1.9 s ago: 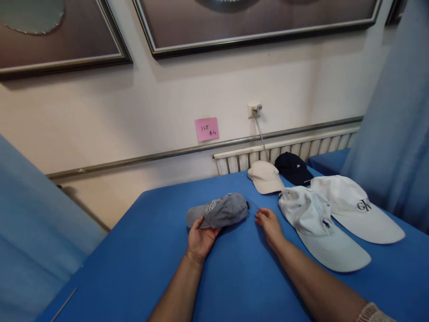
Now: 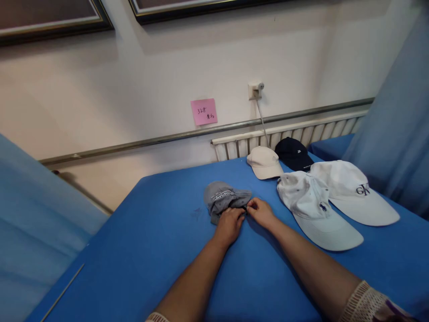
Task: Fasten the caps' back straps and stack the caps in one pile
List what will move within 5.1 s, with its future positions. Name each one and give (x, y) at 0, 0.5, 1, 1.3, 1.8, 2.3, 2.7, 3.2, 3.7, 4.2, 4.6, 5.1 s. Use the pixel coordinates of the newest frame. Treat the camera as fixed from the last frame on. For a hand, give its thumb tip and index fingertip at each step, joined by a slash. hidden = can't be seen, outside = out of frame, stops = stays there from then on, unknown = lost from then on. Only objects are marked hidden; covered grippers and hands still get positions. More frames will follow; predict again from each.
gray cap with white lettering: (225, 200) (223, 197) (223, 198) (223, 197) (224, 197) (222, 196) (222, 195) (222, 196) (223, 198) (225, 202) (225, 207) (236, 210)
left hand: (244, 218)/(247, 212) (242, 218)/(242, 208) (242, 218)/(241, 210) (241, 217)/(241, 212) (240, 217)/(242, 211) (238, 214)/(240, 209) (237, 216)/(240, 211) (234, 214)/(232, 218) (232, 211)/(231, 209) (225, 206)/(225, 206) (210, 202)/(206, 198) (215, 203)/(209, 198)
right hand: (248, 208)/(249, 207) (243, 209)/(244, 211) (242, 211)/(244, 213) (241, 210)/(244, 213) (239, 213)/(243, 216) (240, 218)/(234, 208) (240, 218)/(236, 208) (238, 221)/(234, 213) (239, 223)/(238, 219) (245, 218)/(239, 218) (240, 226)/(231, 223) (256, 201)/(254, 195)

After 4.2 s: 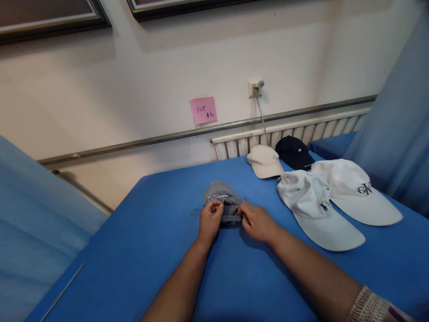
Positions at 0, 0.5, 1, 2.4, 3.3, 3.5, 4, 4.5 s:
gray cap with white lettering: (225, 201) (225, 207) (237, 209) (181, 199) (174, 207) stops
pale blue cap with polo logo: (314, 207) (314, 207) (314, 207) (321, 208) (269, 213) stops
left hand: (225, 205)/(224, 206) (210, 202)/(206, 198) (215, 202)/(208, 198) (179, 211)/(173, 202) (223, 220)/(226, 218) (238, 232)/(244, 224) (236, 233)/(241, 224) (242, 229)/(240, 230)
right hand: (245, 218)/(239, 217) (240, 225)/(230, 223) (256, 201)/(254, 195) (285, 184)/(293, 170) (245, 224)/(236, 221) (243, 218)/(236, 217) (241, 220)/(236, 217) (239, 229)/(236, 222)

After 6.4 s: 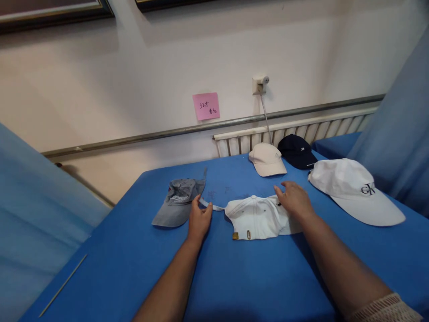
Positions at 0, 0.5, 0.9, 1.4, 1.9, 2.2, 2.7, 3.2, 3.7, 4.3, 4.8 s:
pale blue cap with polo logo: (261, 217) (262, 229) (249, 204) (231, 208) (216, 214) (214, 206) (234, 190) (178, 196) (176, 200) stops
beige cap: (267, 159) (267, 159) (267, 159) (267, 159) (267, 159) (267, 159) (267, 159) (267, 159) (267, 159) (258, 161) (247, 204)
right hand: (275, 188)/(279, 187) (267, 205)/(275, 207) (268, 187)/(261, 194) (255, 197)/(255, 203) (242, 219)/(236, 218) (241, 216)/(237, 214) (243, 211)/(241, 205) (237, 221)/(237, 219) (253, 200)/(256, 196) (271, 177)/(273, 174) (284, 186)/(285, 181)

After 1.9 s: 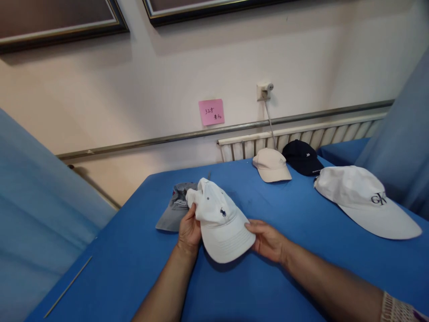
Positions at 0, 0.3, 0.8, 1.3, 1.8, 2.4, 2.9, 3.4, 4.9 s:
pale blue cap with polo logo: (220, 219) (219, 210) (239, 194) (183, 200) (181, 204) stops
beige cap: (271, 165) (271, 165) (271, 165) (271, 165) (271, 165) (263, 166) (252, 209) (258, 206) (263, 204)
left hand: (197, 202)/(205, 196) (183, 201)/(190, 192) (224, 210)/(225, 202) (165, 214)/(165, 206) (160, 222)/(145, 217) (232, 217)/(232, 211) (227, 213)/(226, 207) (228, 215)/(222, 205) (243, 223)/(242, 224)
right hand: (246, 225)/(240, 224) (245, 222)/(241, 219) (247, 217)/(245, 211) (242, 227)/(241, 225) (258, 206)/(261, 202) (277, 183)/(278, 179) (290, 192)/(291, 187) (243, 233)/(236, 221) (249, 226)/(241, 221)

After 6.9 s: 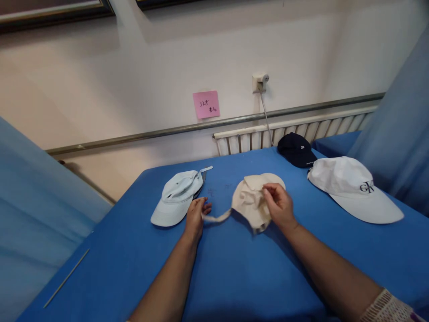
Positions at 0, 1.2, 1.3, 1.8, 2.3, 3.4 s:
beige cap: (255, 200) (232, 204) (229, 213) (218, 225) (220, 221) (226, 180)
left hand: (204, 198)/(205, 200) (214, 206)/(217, 196) (209, 215)/(216, 203) (194, 206)/(209, 211) unknown
right hand: (265, 193)/(264, 188) (261, 190)/(261, 190) (256, 193)/(256, 191) (240, 219)/(235, 208) (248, 210)/(246, 212) (263, 190)/(262, 181)

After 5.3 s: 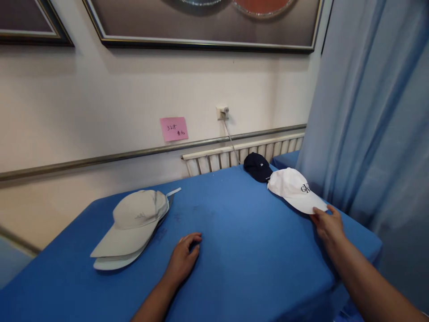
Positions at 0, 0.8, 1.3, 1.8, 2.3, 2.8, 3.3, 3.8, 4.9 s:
white cap with CK logo: (296, 190) (205, 212) (208, 205) (213, 208) (211, 210) (214, 209) (214, 209) (216, 208) (195, 222)
left hand: (200, 247)/(202, 242) (185, 223)/(186, 219) (189, 225)/(198, 225) (211, 237)/(213, 227) (209, 235)/(209, 232) (195, 227)/(199, 223) (205, 235)/(205, 229) (192, 238)/(195, 231) (169, 228)/(170, 223)
right hand: (312, 207)/(324, 202) (237, 205)/(238, 199) (207, 218)/(207, 219) (211, 223)/(205, 234) (209, 226)/(206, 242) (210, 224)/(206, 235) (210, 225)/(207, 231) (212, 222)/(210, 223) (227, 210)/(223, 212)

